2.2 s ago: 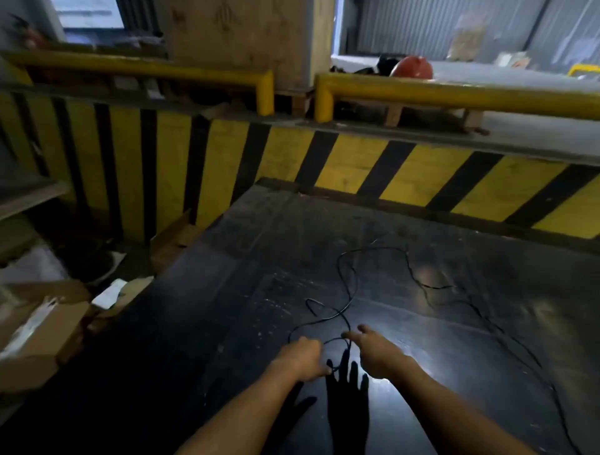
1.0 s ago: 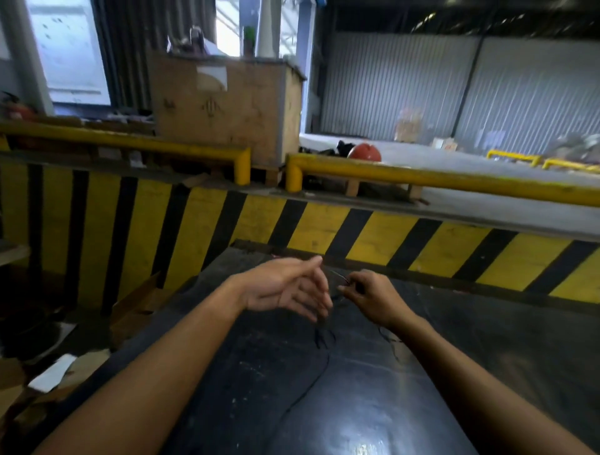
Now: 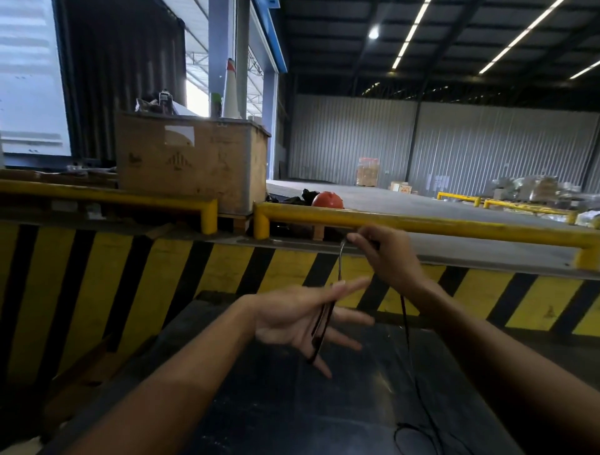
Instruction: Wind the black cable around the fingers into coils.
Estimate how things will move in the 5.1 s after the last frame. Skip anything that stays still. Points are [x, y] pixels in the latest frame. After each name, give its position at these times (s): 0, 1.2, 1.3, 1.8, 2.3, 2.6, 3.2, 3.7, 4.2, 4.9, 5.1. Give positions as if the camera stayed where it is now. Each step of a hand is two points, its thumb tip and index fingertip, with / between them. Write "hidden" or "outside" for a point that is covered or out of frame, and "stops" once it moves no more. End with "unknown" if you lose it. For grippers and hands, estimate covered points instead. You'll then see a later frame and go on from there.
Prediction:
black cable: [330, 305] [357, 247] [341, 255] [392, 295] [352, 288] [395, 351] [389, 291] [425, 310] [371, 314] [384, 237] [368, 268]
left hand: [347, 283]/[369, 279] [411, 178]/[426, 168] [404, 201]/[412, 192] [489, 252]/[507, 256] [408, 261]/[405, 257] [489, 326]/[508, 342] [450, 267]/[454, 262] [511, 262]/[549, 267] [413, 294]/[401, 315] [406, 192]/[424, 188] [410, 235]/[411, 236]
right hand: [351, 239]/[351, 243] [374, 371]/[371, 371] [400, 358]/[400, 363] [467, 253]/[456, 263] [470, 302]/[465, 303] [518, 237]/[515, 250] [473, 335]/[475, 345] [507, 285]/[491, 311] [486, 304]/[495, 315] [417, 318]/[417, 338] [459, 282]/[462, 295]

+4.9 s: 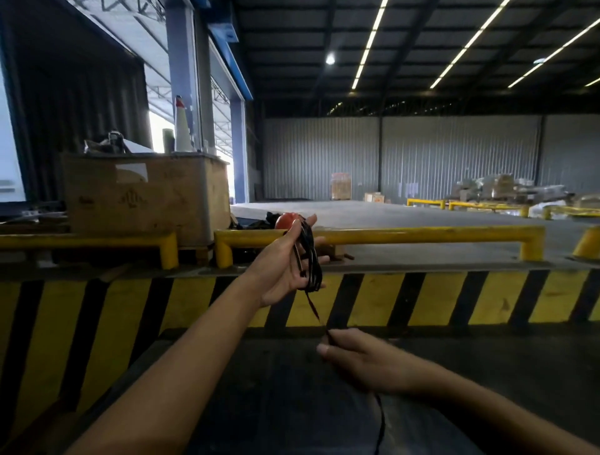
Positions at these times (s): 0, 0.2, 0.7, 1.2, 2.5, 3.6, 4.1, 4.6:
black cable: [310, 260] [301, 293] [330, 294] [282, 318] [320, 314] [333, 400] [352, 422] [331, 430]
left hand: [301, 222]/[322, 215] [313, 260]/[323, 259] [321, 250]/[359, 251] [292, 295]/[294, 309] [315, 278]/[330, 280] [357, 365]/[363, 399] [364, 351]/[344, 405] [337, 357]/[332, 404]
right hand: [315, 342]/[315, 362] [352, 302]/[353, 315] [353, 281]/[346, 306] [346, 383]/[342, 384] [325, 438]/[334, 435] [340, 425]/[323, 420] [375, 376]/[362, 379] [356, 409]/[348, 387]

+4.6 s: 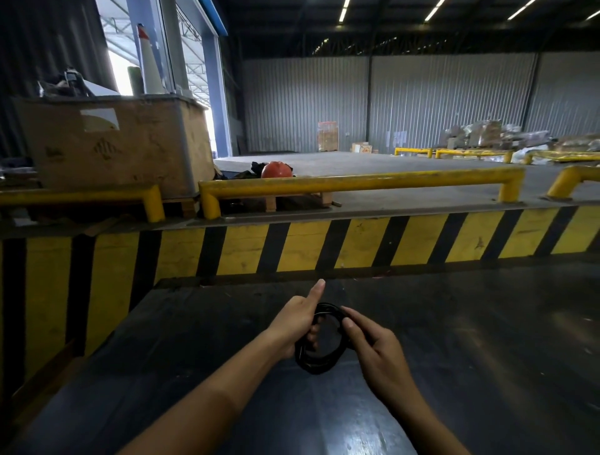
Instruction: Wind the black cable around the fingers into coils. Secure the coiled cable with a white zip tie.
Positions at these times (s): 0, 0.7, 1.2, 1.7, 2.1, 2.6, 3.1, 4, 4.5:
black cable: [322, 339] outside outside [297, 454] [321, 401] [312, 374] [313, 360] [326, 355] [331, 360]
white zip tie with tag: hidden outside outside [337, 431] [346, 380] [341, 363] [330, 331] [323, 339] [334, 336]
left hand: [326, 280]/[322, 319] [334, 424]/[324, 444] outside [326, 412]/[324, 425] [351, 356]/[352, 374] [345, 338]/[349, 352] [322, 313]/[328, 330] [323, 304]/[331, 321] [334, 311]/[340, 326]
right hand: [344, 321]/[336, 305] outside outside [346, 423]/[345, 419] [353, 370]/[353, 369] [350, 349]/[349, 352] [361, 331]/[360, 338] [334, 346]/[333, 343] [351, 329]/[351, 331]

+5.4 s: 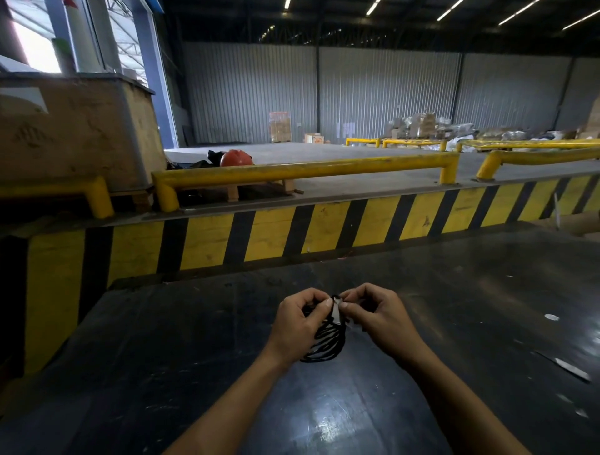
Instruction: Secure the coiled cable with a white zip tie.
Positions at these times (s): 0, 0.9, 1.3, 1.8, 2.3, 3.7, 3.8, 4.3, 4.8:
black cable: [324, 335] [340, 356] [348, 367] [353, 414] [332, 446] [336, 357] [331, 357] [319, 357] [338, 334]
white zip tie with tag: [336, 312] [348, 315] [358, 329] [382, 404] [336, 440] [361, 387] [356, 390] [352, 385] [366, 367]
white zip tie with tag: outside outside outside outside outside [361, 329] [364, 327] [375, 307] [371, 309]
left hand: [329, 300]/[334, 307] [352, 322]/[359, 321] [360, 343]/[358, 335] [349, 409]/[343, 394] [342, 428]/[335, 400] [355, 328]/[359, 340] [351, 324]/[356, 338] [337, 315]/[343, 326] [335, 292]/[341, 293]
right hand: [340, 305]/[345, 308] [355, 307]/[357, 303] [360, 316]/[372, 315] [397, 412]/[400, 410] outside [359, 331]/[351, 317] [358, 328]/[357, 323] [375, 305]/[370, 310] [358, 318]/[358, 313]

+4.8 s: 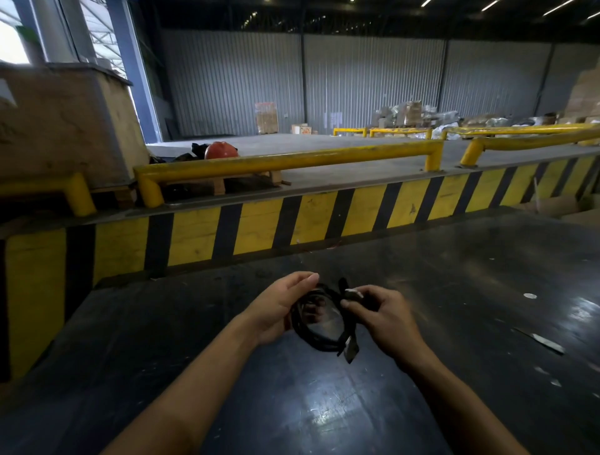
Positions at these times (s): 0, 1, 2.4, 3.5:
black cable: [323, 320] [334, 305] [337, 362] [329, 410]
white zip tie with tag: [351, 350] [351, 340] [318, 398] [305, 409]
white zip tie with tag: [352, 293] [341, 299] [351, 333] [350, 395]
left hand: [319, 279]/[325, 280] [329, 296]/[333, 284] [334, 346]/[333, 316] [313, 414]/[309, 407]
right hand: [343, 304]/[342, 298] [342, 299]/[338, 298] [349, 319]/[350, 327] [355, 402]/[354, 397]

